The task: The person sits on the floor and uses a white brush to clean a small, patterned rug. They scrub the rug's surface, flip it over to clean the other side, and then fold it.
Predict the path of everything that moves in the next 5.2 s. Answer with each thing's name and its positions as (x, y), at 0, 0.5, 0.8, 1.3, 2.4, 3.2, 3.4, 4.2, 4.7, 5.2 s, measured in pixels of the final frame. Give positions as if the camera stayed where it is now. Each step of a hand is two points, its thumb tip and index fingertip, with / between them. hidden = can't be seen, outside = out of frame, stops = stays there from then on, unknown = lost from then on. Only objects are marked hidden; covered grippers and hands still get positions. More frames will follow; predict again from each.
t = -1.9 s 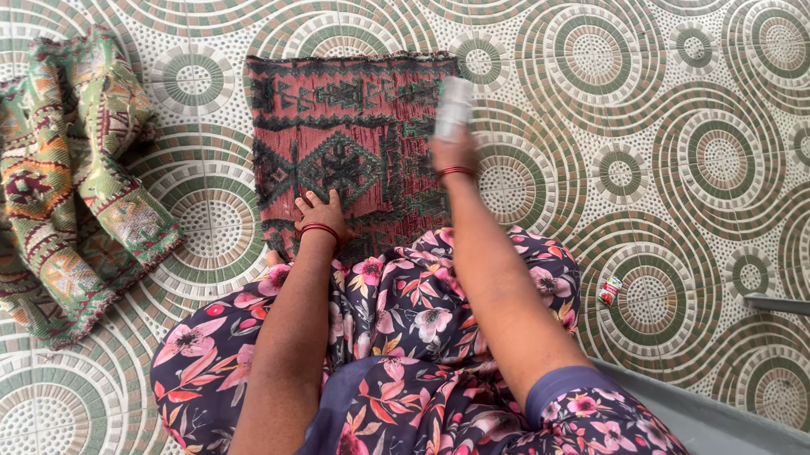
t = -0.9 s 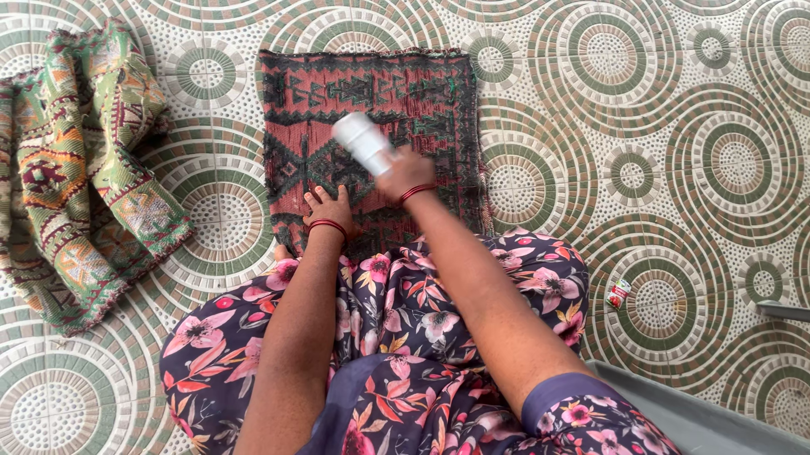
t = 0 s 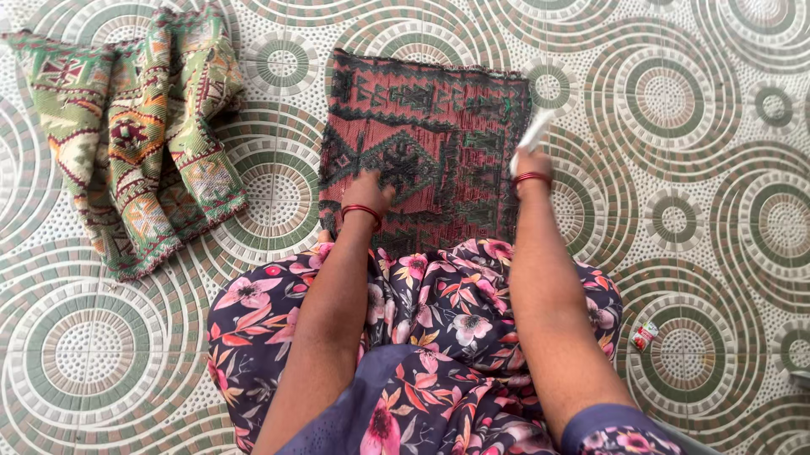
red and black patterned rug: (423, 157) (440, 158) (453, 168) hidden (484, 116) (386, 165) (383, 161) (377, 160) stops
white scrub brush: (530, 140) (581, 147) (577, 146) (620, 155) (622, 166) (484, 148) (403, 202) (400, 171) (478, 142) (519, 160)
left hand: (393, 190)/(377, 173) (358, 171)/(336, 169) (404, 103)/(389, 96) unknown
right hand: (510, 146)/(527, 148) (587, 156)/(571, 155) (576, 161)/(567, 157) (616, 161)/(600, 163) (619, 169)/(606, 172) (478, 182)/(487, 171) (419, 230)/(419, 203) (413, 190)/(414, 179) (462, 167)/(479, 155) (495, 169)/(515, 170)

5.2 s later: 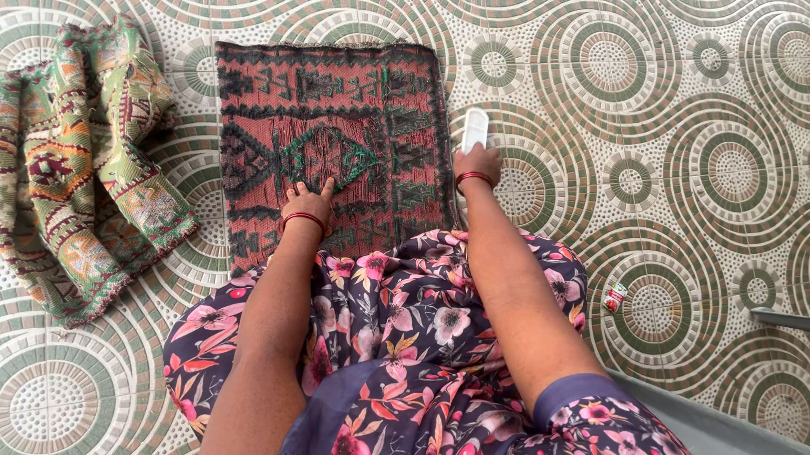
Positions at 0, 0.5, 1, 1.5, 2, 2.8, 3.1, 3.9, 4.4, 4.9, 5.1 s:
white scrub brush: (475, 138) (412, 141) (356, 170) (366, 156) (444, 118) (362, 157) (446, 135) (384, 155) stops
left hand: (328, 232)/(330, 178) (328, 231)/(329, 177) (330, 230)/(330, 178) (326, 226)/(331, 175) (328, 231)/(330, 177) (325, 227)/(332, 176) (328, 233)/(330, 177) (335, 188)/(327, 180) (349, 177)/(341, 172) (344, 166)/(339, 169) (341, 157)/(338, 155)
right hand: (453, 149)/(472, 148) (411, 170)/(426, 151) (372, 196)/(374, 174) (377, 185)/(388, 165) (431, 141)/(450, 129) (372, 183)/(379, 157) (430, 151)/(447, 144) (383, 206)/(394, 159) (380, 206)/(393, 155) stops

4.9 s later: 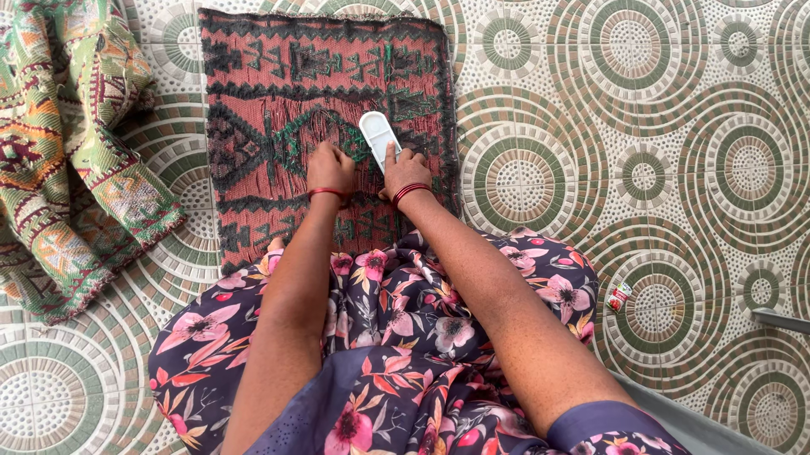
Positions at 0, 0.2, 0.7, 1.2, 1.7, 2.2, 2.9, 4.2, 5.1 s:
red and black patterned rug: (330, 135) (332, 136) (331, 135) (331, 136) (327, 140) (327, 136) (334, 137) (342, 118) (328, 122)
white scrub brush: (380, 142) (379, 141) (378, 140) (378, 141) (371, 145) (468, 125) (426, 114) (422, 148) (491, 127)
left hand: (341, 157)/(336, 160) (339, 147)/(335, 146) (336, 148)/(340, 159) (337, 148)/(338, 155) (367, 224)/(336, 162) (370, 238)/(337, 164) (364, 239)/(342, 163) (354, 211)/(331, 157) (326, 230)/(312, 174)
right hand: (379, 198)/(394, 142) (379, 199)/(394, 142) (378, 199)/(393, 140) (377, 199)/(391, 140) (372, 186)/(373, 148) (440, 143)/(472, 123) (414, 148)/(431, 127) (401, 176)/(419, 168) (467, 137)/(490, 131)

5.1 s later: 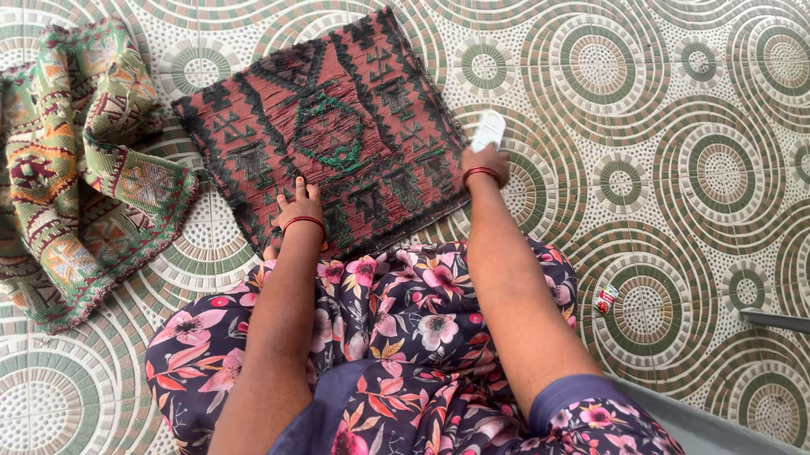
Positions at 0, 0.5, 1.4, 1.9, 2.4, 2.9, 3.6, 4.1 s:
white scrub brush: (486, 138) (439, 135) (445, 115) (482, 140) (378, 142) (329, 160) (328, 161) (425, 108)
left hand: (324, 239)/(310, 183) (319, 233)/(312, 175) (317, 223)/(315, 174) (315, 221)/(317, 175) (317, 223)/(315, 175) (319, 223)/(315, 175) (324, 238)/(315, 173) (324, 236)/(315, 172)
right hand: (463, 148)/(486, 142) (431, 159)/(452, 143) (429, 144)/(450, 135) (461, 154)/(478, 149) (386, 170)/(393, 155) (344, 190)/(335, 173) (346, 195)/(335, 174) (415, 139)/(431, 126)

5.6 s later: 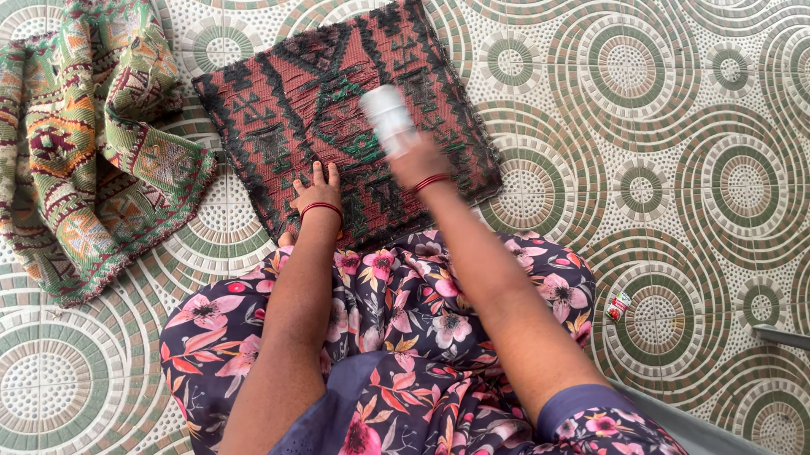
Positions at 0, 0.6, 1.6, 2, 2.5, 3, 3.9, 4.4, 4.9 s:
white scrub brush: (390, 121) (459, 107) (361, 150) (472, 119) (459, 127) (356, 153) (477, 129) (364, 151) (429, 112)
left hand: (333, 211)/(331, 163) (341, 233)/(333, 162) (339, 225)/(332, 160) (336, 216)/(332, 160) (342, 232)/(331, 160) (337, 216)/(332, 162) (340, 226)/(332, 163) (336, 213)/(333, 162) (341, 225)/(333, 160)
right hand: (391, 157)/(414, 142) (446, 133)/(463, 126) (373, 183)/(376, 154) (455, 147)/(480, 135) (447, 157)/(468, 140) (373, 185)/(375, 157) (461, 154)/(483, 145) (377, 183)/(379, 153) (427, 143)/(447, 118)

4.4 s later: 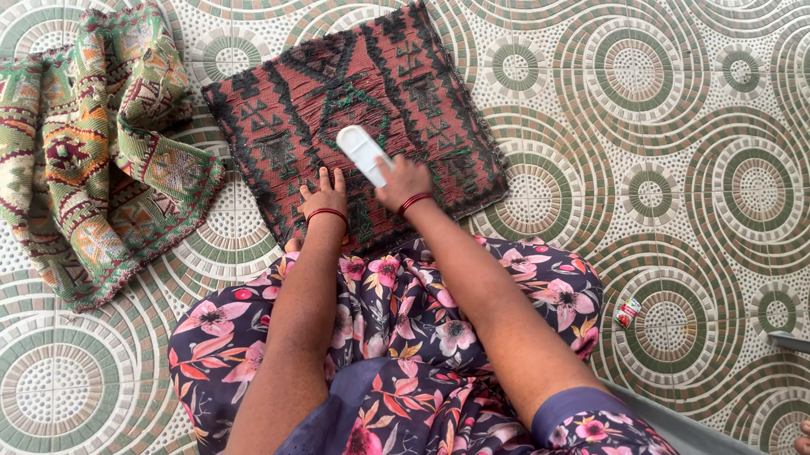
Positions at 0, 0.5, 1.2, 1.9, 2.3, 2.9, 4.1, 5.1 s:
red and black patterned rug: (356, 129) (355, 128) (358, 127) (368, 172) (371, 167) stops
white scrub brush: (367, 155) (431, 115) (463, 125) (412, 121) (370, 147) (479, 124) (362, 146) (509, 116)
left hand: (341, 218)/(336, 167) (345, 230)/(337, 165) (397, 253)/(390, 189) (396, 247)/(399, 246) (342, 205)/(332, 169) (346, 212)/(327, 165) stops
right hand: (381, 187)/(382, 157) (430, 146)/(449, 121) (447, 158)/(468, 135) (419, 133)/(428, 110) (379, 183)/(373, 153) (469, 150)/(482, 131) (380, 178)/(375, 154) (483, 128)/(494, 124)

